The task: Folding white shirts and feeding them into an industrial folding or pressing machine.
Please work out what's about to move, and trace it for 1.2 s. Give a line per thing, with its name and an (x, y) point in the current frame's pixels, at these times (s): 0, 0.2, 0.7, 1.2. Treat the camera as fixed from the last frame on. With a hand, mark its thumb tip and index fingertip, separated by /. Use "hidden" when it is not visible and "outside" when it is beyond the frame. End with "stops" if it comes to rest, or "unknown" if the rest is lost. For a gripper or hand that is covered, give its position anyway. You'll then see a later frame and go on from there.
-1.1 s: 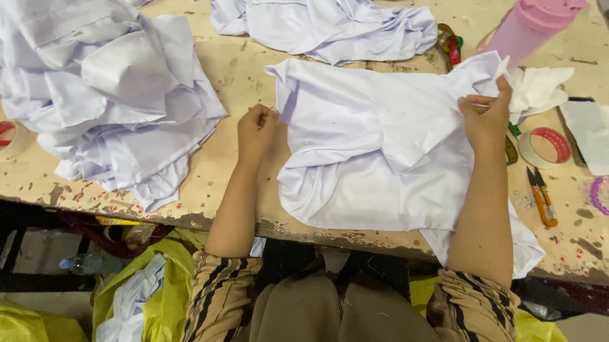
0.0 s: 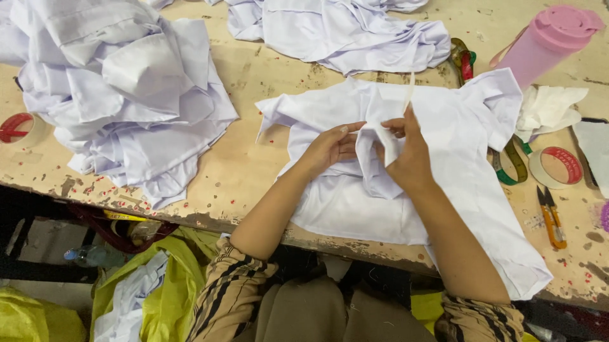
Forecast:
short strip of masking tape: (410, 90) (369, 117) (422, 83) (377, 145)
left hand: (345, 128)/(364, 123) (349, 144)/(357, 121) (347, 139)/(340, 126) (353, 143)/(360, 137)
right hand: (376, 145)/(399, 109) (372, 160)/(369, 130) (381, 136)/(419, 100) (384, 140)/(389, 136)

